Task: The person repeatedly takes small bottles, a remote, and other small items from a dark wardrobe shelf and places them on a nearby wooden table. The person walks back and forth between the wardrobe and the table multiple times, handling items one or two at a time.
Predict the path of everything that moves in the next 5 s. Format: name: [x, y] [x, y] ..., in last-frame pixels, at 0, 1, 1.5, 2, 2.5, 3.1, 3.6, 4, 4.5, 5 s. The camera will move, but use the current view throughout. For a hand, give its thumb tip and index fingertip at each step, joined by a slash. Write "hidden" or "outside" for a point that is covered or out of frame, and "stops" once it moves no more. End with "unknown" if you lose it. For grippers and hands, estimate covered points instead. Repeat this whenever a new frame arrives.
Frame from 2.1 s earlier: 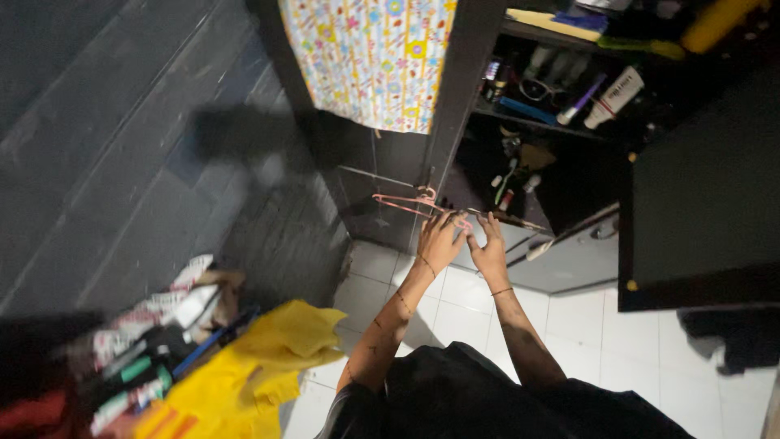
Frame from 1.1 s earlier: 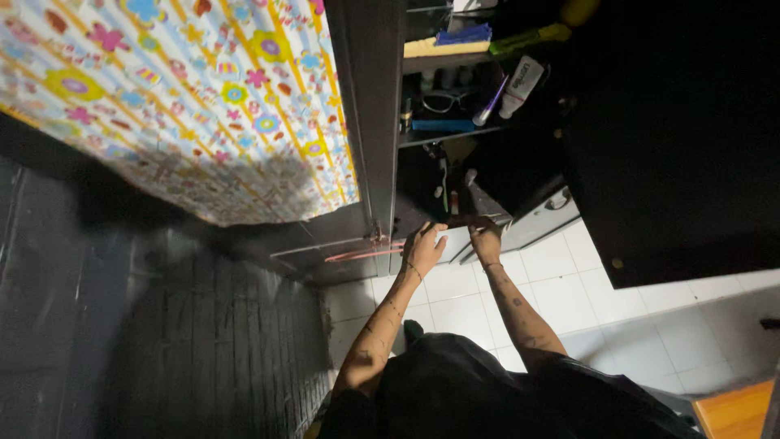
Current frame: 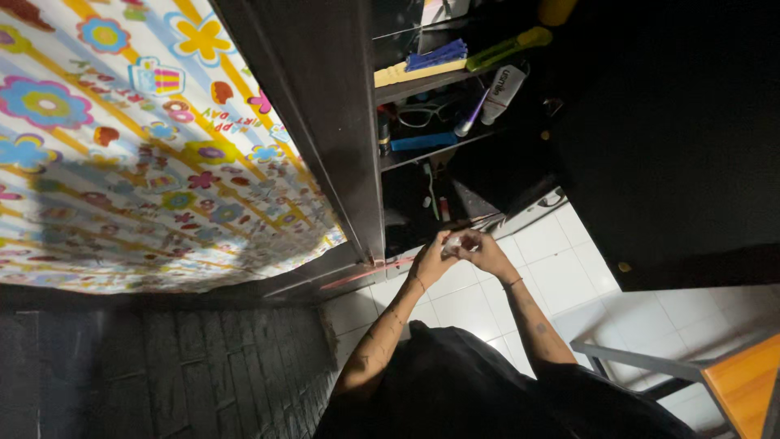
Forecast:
small clear bottle: [452, 245] [422, 237] [441, 248] [419, 248] [415, 246] [411, 247] [408, 243] [409, 231] [443, 261] [512, 308]
dark nail polish bottle with white cap: [468, 243] [446, 226] [459, 251] [438, 246] [430, 245] [425, 244] [423, 243] [423, 226] [459, 259] [528, 318]
green and white toothbrush: [431, 190] [431, 190] [431, 190] [431, 190] [431, 190] [431, 190] [432, 200] [460, 258] [476, 307] [555, 357]
left hand: [462, 252]/[449, 224] [442, 238]/[433, 228] [461, 262]/[451, 248] [434, 255]/[430, 248] [427, 251]/[426, 245] [424, 249]/[424, 245] [423, 246]/[419, 240] [426, 233]/[419, 227] [468, 270]/[452, 261] [524, 322]/[519, 314]
right hand: [453, 250]/[451, 238] [452, 214]/[452, 215] [464, 241]/[463, 245] [456, 221]/[451, 227] [448, 222]/[444, 221] [430, 195]/[439, 188] [431, 217]/[433, 205] [470, 290]/[470, 293] [476, 324]/[464, 320] [543, 358]/[536, 356]

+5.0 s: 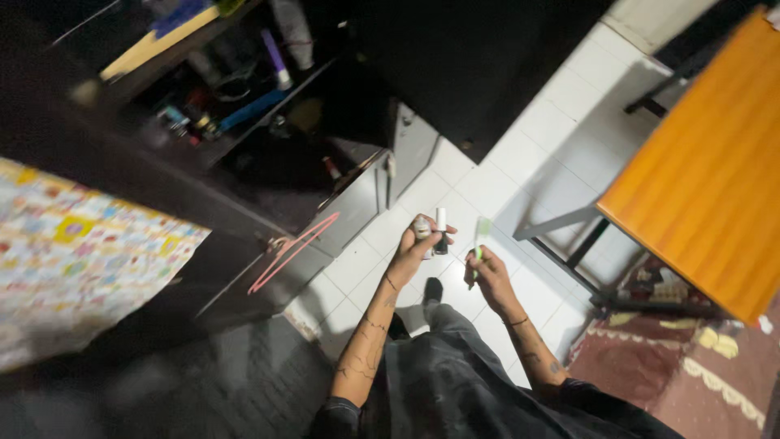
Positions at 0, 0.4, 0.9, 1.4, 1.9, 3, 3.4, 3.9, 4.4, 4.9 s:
small clear bottle: [422, 228] [542, 214] [681, 145] [685, 82] [709, 11] outside outside outside outside outside
dark nail polish bottle with white cap: [441, 230] [543, 232] [665, 183] [697, 130] [722, 80] outside outside outside outside outside
green and white toothbrush: [478, 252] [559, 239] [641, 211] [671, 175] [692, 133] [756, 54] [765, 45] [757, 45] [760, 61] [756, 52]
left hand: [440, 235]/[433, 230] [515, 246]/[512, 238] [596, 203]/[599, 204] [610, 155]/[608, 149] [627, 106]/[629, 95] [693, 66]/[701, 56] [699, 67]/[704, 60] [708, 75]/[717, 64] [699, 85]/[709, 72] [681, 82]/[691, 64]
right hand: [472, 258]/[468, 260] [529, 241]/[524, 236] [606, 220]/[604, 219] [634, 188]/[634, 187] [659, 151]/[663, 151] [726, 75]/[728, 79] [735, 67]/[733, 72] [728, 65]/[728, 74] [723, 96]/[725, 102] [718, 85]/[727, 88]

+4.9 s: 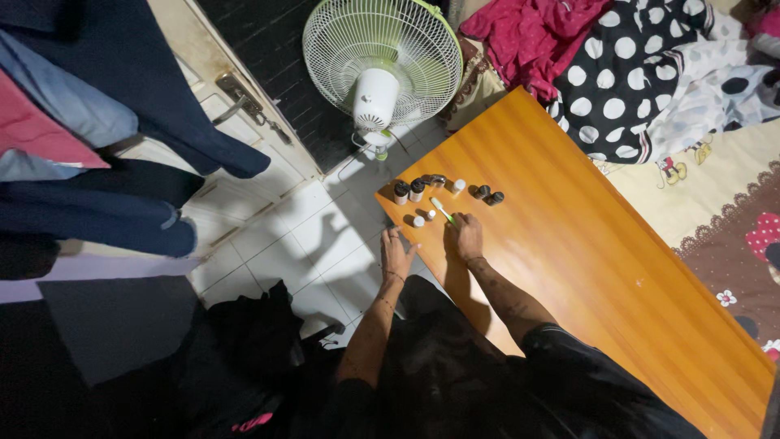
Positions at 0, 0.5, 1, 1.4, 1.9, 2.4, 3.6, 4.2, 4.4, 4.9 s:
left hand: [421, 243]/[400, 224] [429, 249]/[425, 248] [451, 264]/[443, 262] [523, 335]/[520, 327] outside outside outside outside outside outside
right hand: [445, 218]/[451, 208] [469, 246]/[473, 237] [509, 279]/[514, 277] [549, 350]/[553, 352] outside outside outside outside outside outside

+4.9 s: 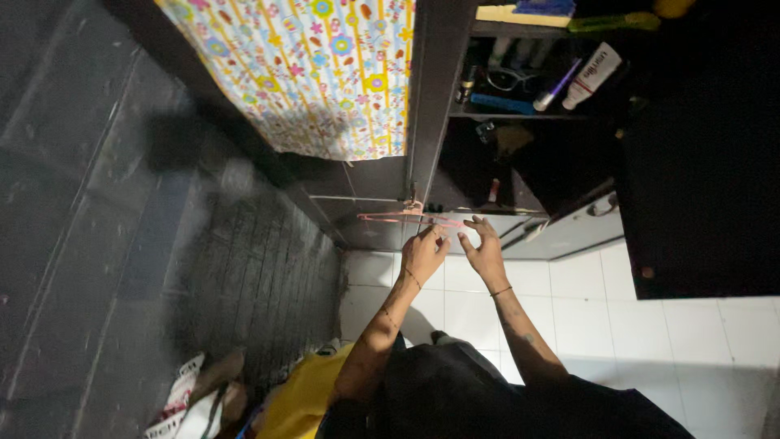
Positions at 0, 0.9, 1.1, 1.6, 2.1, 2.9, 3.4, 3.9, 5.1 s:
gray remote with white rings: hidden hidden [511, 108] [511, 108] [511, 108] [511, 108] [506, 109] [510, 114] [491, 211]
left hand: [449, 239]/[444, 235] [475, 214]/[472, 207] [480, 208]/[477, 198] [483, 205]/[480, 194] [488, 204]/[480, 200] [485, 199]/[475, 200] [482, 202]/[473, 202] [483, 202]/[473, 203] [482, 233]/[472, 214]
right hand: [460, 235]/[466, 222] [499, 227]/[505, 213] [504, 227]/[512, 215] [501, 213]/[510, 202] [500, 186]/[511, 178] [501, 102]/[512, 82] [500, 106]/[512, 72] [501, 112]/[506, 86] [493, 202]/[487, 202]

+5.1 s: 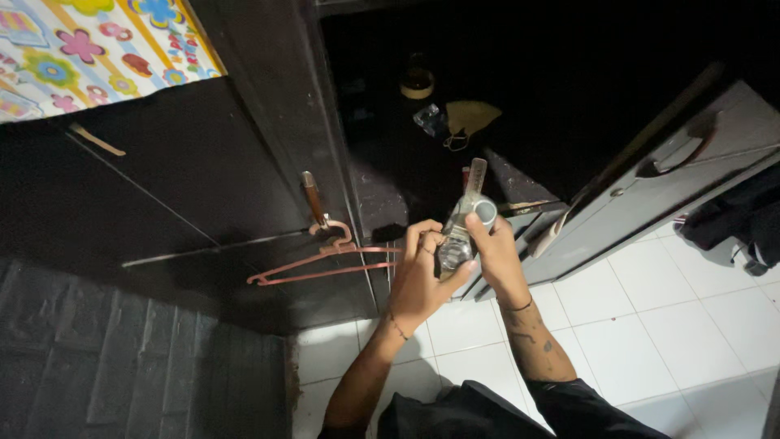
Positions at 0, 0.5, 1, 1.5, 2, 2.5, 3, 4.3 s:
gray remote with white rings: [475, 223] [479, 271] [451, 275] [455, 257] [470, 234] [537, 266] [579, 391] outside
silver metal wristwatch: [456, 249] [423, 262] [413, 269] [407, 262] [421, 254] [443, 271] [463, 323] outside
red and white lighter: [466, 178] [466, 178] [466, 178] [472, 182] [526, 220] [649, 228] [727, 416] outside
left hand: [470, 264]/[445, 239] [441, 273]/[430, 256] [446, 303]/[424, 250] [444, 295]/[417, 252] [464, 274]/[429, 242] [490, 325]/[460, 246] [486, 357]/[482, 318] outside
right hand: [471, 214]/[462, 218] [510, 235]/[478, 237] [494, 246]/[476, 243] [467, 196]/[481, 193] [515, 239]/[515, 228] [588, 254]/[565, 232] [626, 366]/[591, 369] outside

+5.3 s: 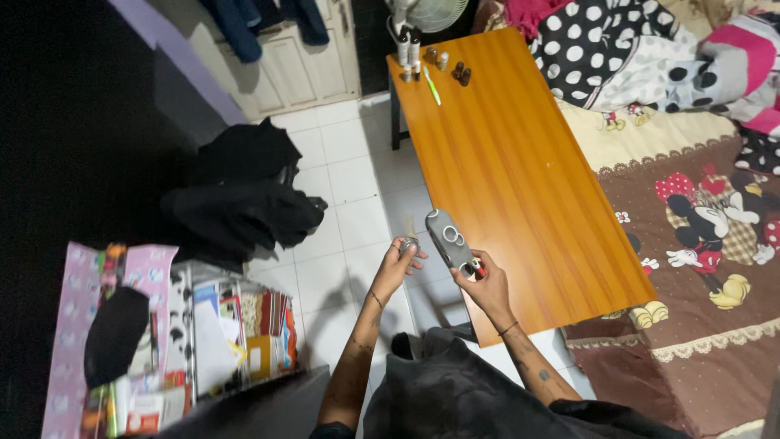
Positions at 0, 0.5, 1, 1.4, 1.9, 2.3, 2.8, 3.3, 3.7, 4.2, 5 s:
gray remote with white rings: [452, 244] [487, 172] [508, 126] [516, 102] [516, 91] [513, 76] [500, 71] [498, 67] [500, 55] stops
silver metal wristwatch: [409, 245] [415, 180] [415, 109] [422, 47] [454, 17] [467, 28] [459, 58] [459, 62] [461, 54] stops
red and white lighter: [479, 268] [506, 200] [527, 148] [527, 127] [525, 114] [522, 96] [507, 85] [505, 78] [491, 72] [483, 77] [484, 67]
left hand: [412, 245]/[415, 245] [420, 192]/[424, 194] [420, 136]/[423, 131] [429, 77]/[435, 72] [474, 53]/[471, 34] [486, 62]/[483, 44] [463, 94]/[461, 74] [461, 101]/[457, 83] [463, 96]/[461, 77] [454, 96]/[456, 80] [452, 112]/[456, 105]
right hand: [453, 272]/[469, 255] [483, 205]/[501, 197] [505, 159]/[524, 154] [511, 136]/[530, 138] [511, 128]/[531, 132] [506, 110]/[525, 112] [493, 101]/[515, 103] [497, 92]/[514, 93] [483, 94]/[498, 91] [483, 91]/[493, 92] [487, 141]/[487, 151]

